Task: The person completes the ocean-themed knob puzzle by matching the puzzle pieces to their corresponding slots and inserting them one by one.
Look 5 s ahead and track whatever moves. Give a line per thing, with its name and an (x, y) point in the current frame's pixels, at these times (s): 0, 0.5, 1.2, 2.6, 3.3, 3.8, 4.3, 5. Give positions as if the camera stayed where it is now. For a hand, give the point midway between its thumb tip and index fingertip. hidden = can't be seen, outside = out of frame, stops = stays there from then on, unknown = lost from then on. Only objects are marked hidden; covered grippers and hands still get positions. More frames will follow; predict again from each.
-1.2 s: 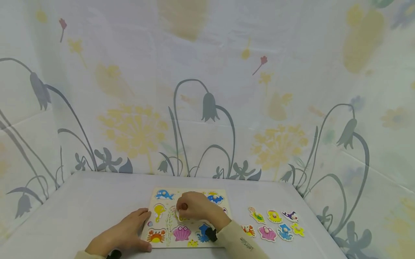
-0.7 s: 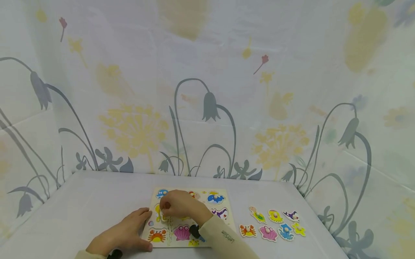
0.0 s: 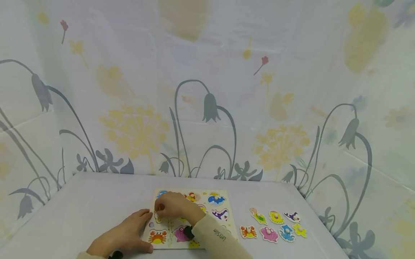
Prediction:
right hand: (160, 212) (160, 212) (161, 211) (214, 209) (243, 209) (254, 209) (258, 214) (258, 215)

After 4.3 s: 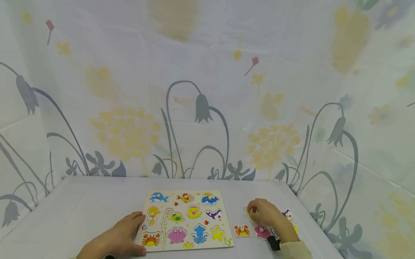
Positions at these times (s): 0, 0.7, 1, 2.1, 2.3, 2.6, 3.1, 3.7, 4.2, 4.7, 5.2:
green turtle puzzle piece: (252, 214) (252, 214) (251, 213) (232, 215) (226, 215) (213, 214) (196, 214) (182, 215) (174, 216) stops
right hand: (251, 213) (252, 214) (251, 212) (230, 213) (224, 213) (213, 213) (198, 214) (184, 215) (176, 215) stops

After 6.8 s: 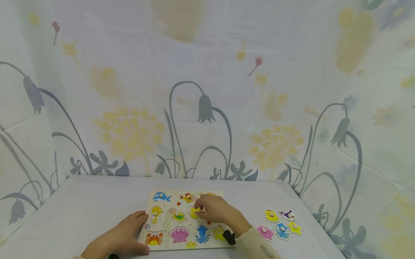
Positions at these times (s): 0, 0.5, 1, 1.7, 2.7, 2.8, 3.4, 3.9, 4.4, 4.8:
yellow octopus puzzle piece: (271, 215) (271, 215) hidden hidden (271, 215) (271, 215) (269, 215) (260, 212) (246, 210) (236, 208)
right hand: (198, 211) (224, 210) (243, 210) (261, 210) (270, 214) (270, 214) (269, 213) (261, 211) (247, 208) (236, 206)

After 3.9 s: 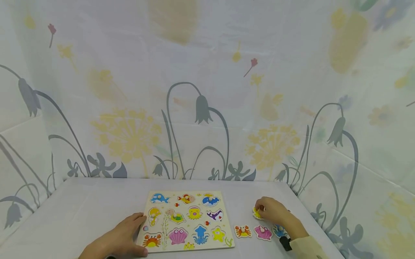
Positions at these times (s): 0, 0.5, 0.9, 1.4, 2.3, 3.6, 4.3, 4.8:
yellow octopus puzzle piece: (259, 212) (245, 210) (234, 209) (223, 206) (197, 213) stops
right hand: (259, 211) (245, 208) (234, 207) (223, 205) (199, 211) (193, 210) (221, 206) (254, 206)

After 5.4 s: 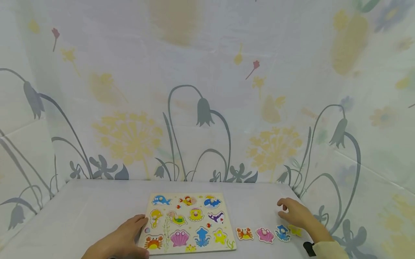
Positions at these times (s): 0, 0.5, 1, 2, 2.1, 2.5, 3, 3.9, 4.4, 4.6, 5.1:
purple whale puzzle piece: hidden (287, 216) (288, 217) (277, 213) (272, 212) (255, 208) (233, 209) (216, 216) stops
right hand: (279, 210) (290, 215) (290, 218) (279, 213) (274, 212) (258, 208) (235, 208) (218, 217) stops

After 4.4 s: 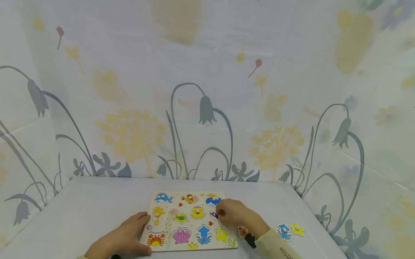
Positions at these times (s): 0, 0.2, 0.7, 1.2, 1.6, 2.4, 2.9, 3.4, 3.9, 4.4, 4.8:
red crab puzzle piece: (243, 232) (243, 232) (243, 232) (243, 232) (243, 232) (243, 232) (244, 232) (245, 232) (243, 228) (221, 224) (198, 225)
right hand: (219, 217) (219, 217) (219, 216) (218, 214) (222, 213) (243, 227) (245, 232) (246, 231) (244, 228) (222, 222) (200, 223)

